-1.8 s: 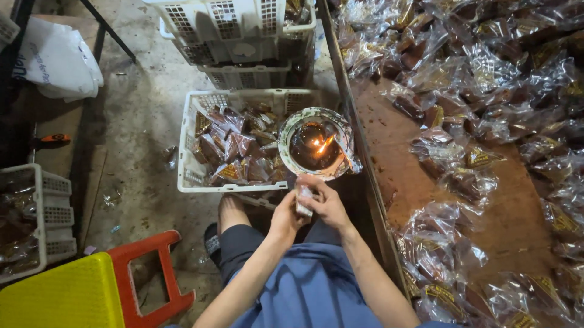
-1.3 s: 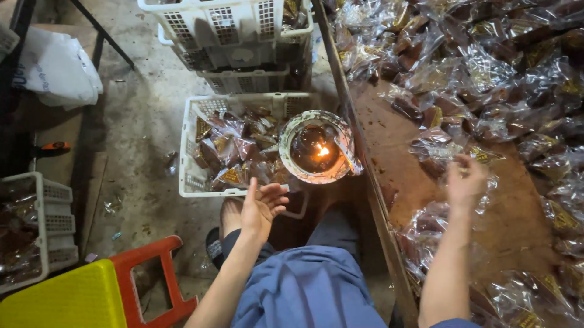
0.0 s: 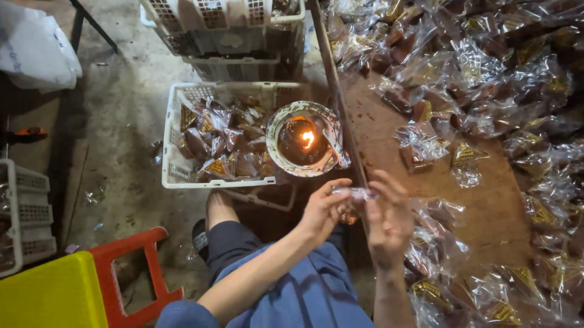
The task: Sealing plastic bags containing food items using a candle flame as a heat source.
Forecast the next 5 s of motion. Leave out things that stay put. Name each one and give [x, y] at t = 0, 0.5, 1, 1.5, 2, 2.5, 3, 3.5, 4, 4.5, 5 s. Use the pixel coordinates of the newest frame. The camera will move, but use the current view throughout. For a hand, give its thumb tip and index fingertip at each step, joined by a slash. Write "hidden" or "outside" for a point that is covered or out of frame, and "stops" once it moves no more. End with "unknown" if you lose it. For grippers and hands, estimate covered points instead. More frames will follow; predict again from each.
triangular brown cake in clear plastic bag: [354, 200] [315, 198] [295, 191] [293, 194] [304, 206] [290, 193] [305, 211] [307, 238] [296, 202] [295, 193] [304, 179]
left hand: [348, 194]/[351, 183] [322, 208]/[314, 184] [290, 181]/[305, 182] [297, 197]/[302, 190] [300, 205]/[299, 185] [291, 196]/[286, 180] [305, 195]/[305, 200] [315, 234]/[318, 234] [304, 213]/[304, 208] [293, 184]/[295, 184] [295, 185]/[304, 189]
right hand: [361, 201]/[366, 179] [332, 188]/[316, 187] [323, 188]/[324, 193] [302, 183]/[301, 181] [317, 183]/[318, 202] [306, 186]/[308, 197] [320, 175]/[311, 189] [311, 201]/[303, 206] [314, 207]/[304, 195] [306, 185]/[302, 176] [306, 159]/[305, 164]

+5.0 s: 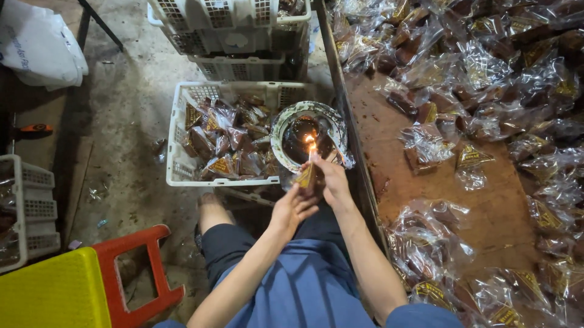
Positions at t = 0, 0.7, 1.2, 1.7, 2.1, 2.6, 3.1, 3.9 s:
triangular brown cake in clear plastic bag: [308, 178] [271, 169] hidden hidden hidden hidden hidden hidden
triangular brown cake in clear plastic bag: [428, 144] [428, 144] [434, 143] [315, 228] [309, 253] [312, 246] [308, 221] [298, 192]
left hand: [298, 184]/[307, 188] [272, 176]/[286, 181] [291, 204]/[304, 207] [315, 218]/[315, 214] [319, 256]/[319, 255] [318, 248]/[317, 244] [308, 221]/[310, 221] [300, 181]/[296, 177]
right hand: [310, 158]/[309, 164] [363, 177]/[369, 168] [442, 143]/[437, 145] [319, 205]/[319, 206] [324, 203]/[321, 208] [316, 235]/[318, 230] [330, 210]/[332, 202] [318, 186]/[320, 178]

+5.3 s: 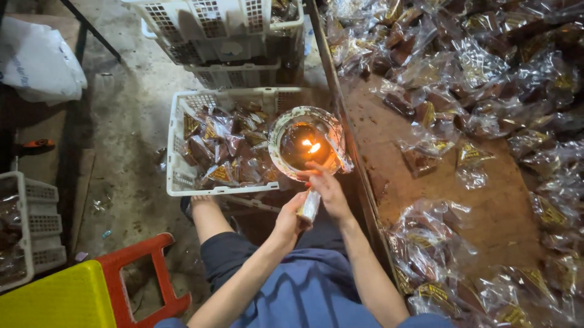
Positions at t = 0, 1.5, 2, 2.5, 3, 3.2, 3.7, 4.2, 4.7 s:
triangular brown cake in clear plastic bag: [418, 161] [304, 217] [299, 220] [296, 201] [310, 203] [295, 203] [294, 208] [314, 184] [290, 205]
left hand: [303, 193]/[310, 194] [312, 223]/[313, 221] [306, 216]/[302, 212] [295, 193]/[298, 199] [293, 188]/[307, 197] [291, 181]/[302, 197] [293, 182]/[305, 192] [298, 195]/[311, 205] [283, 191]/[290, 192]
right hand: [310, 182]/[308, 162] [324, 214]/[322, 212] [313, 206]/[307, 200] [310, 188]/[303, 179] [307, 184]/[300, 195] [297, 191]/[294, 208] [289, 201]/[289, 214] [313, 163]/[308, 171] [321, 179]/[325, 168]

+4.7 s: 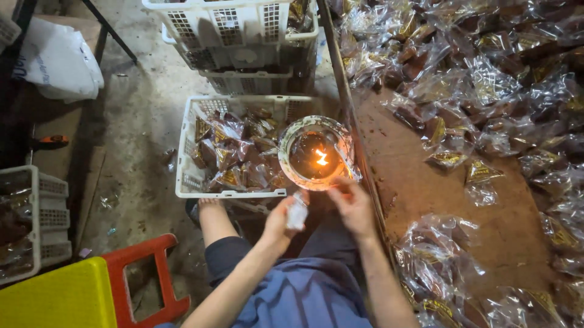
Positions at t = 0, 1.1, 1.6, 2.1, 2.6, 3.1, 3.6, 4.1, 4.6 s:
triangular brown cake in clear plastic bag: [447, 158] [320, 226] [320, 226] [315, 237] [316, 268] [313, 236] [306, 205] [316, 193] [268, 170]
left hand: [291, 198]/[297, 199] [323, 228]/[325, 211] [319, 226]/[307, 217] [315, 235]/[307, 201] [315, 266]/[323, 266] [314, 235]/[314, 230] [301, 195]/[304, 196] [309, 198]/[318, 205] [267, 185]/[287, 186]
right hand: [331, 188]/[334, 177] [336, 231]/[343, 212] [332, 217]/[342, 228] [322, 224]/[317, 225] [315, 246]/[303, 248] [324, 231]/[315, 225] [324, 200]/[320, 192] [317, 174]/[312, 179] [368, 160]/[372, 155]

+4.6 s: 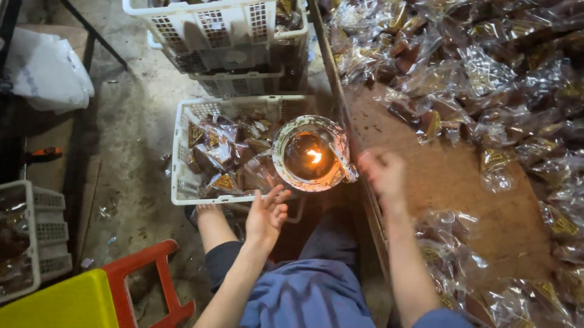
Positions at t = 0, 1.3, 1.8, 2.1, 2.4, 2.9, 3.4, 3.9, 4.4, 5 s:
triangular brown cake in clear plastic bag: [430, 124] [315, 223] [314, 217] [311, 217] [308, 230] [296, 206] [334, 252] [313, 248] [314, 231] [305, 216]
left hand: [262, 188]/[282, 188] [327, 215]/[327, 205] [333, 223]/[324, 202] [308, 207]/[315, 205] [316, 219]/[304, 202] [303, 212]/[292, 195] [280, 244]/[312, 208] [310, 229]/[316, 244] [313, 236]/[318, 235] [305, 207]/[305, 198]
right hand: [362, 157]/[366, 152] [317, 203]/[324, 205] [318, 207]/[324, 211] [320, 195]/[317, 202] [318, 197]/[314, 201] [310, 213]/[308, 212] [322, 224]/[319, 231] [309, 214]/[306, 224] [332, 199]/[325, 184] [321, 201]/[324, 206]

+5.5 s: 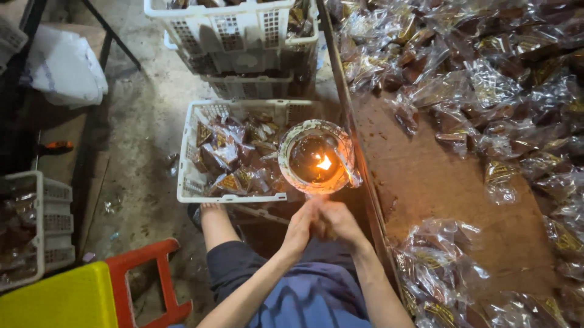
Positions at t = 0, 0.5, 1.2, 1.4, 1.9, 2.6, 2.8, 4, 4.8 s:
triangular brown cake in clear plastic bag: [318, 219] [317, 185] hidden hidden hidden hidden hidden hidden hidden
triangular brown cake in clear plastic bag: [406, 117] [406, 117] [406, 107] [399, 117] [316, 209] [301, 214] [303, 212] [299, 254] [296, 224]
left hand: [313, 196]/[325, 207] [294, 199]/[317, 210] [260, 197]/[284, 191] [275, 208]/[288, 200] [309, 209]/[304, 195] [301, 215]/[302, 214] [306, 215]/[307, 211] [307, 248]/[314, 251] [298, 218]/[297, 213]
right hand: [317, 197]/[310, 213] [316, 175]/[310, 183] [397, 115]/[399, 103] [401, 122]/[404, 112] [336, 187]/[344, 183] [314, 193]/[312, 193] [320, 193]/[312, 201] [299, 222]/[293, 228] [315, 212]/[325, 221]

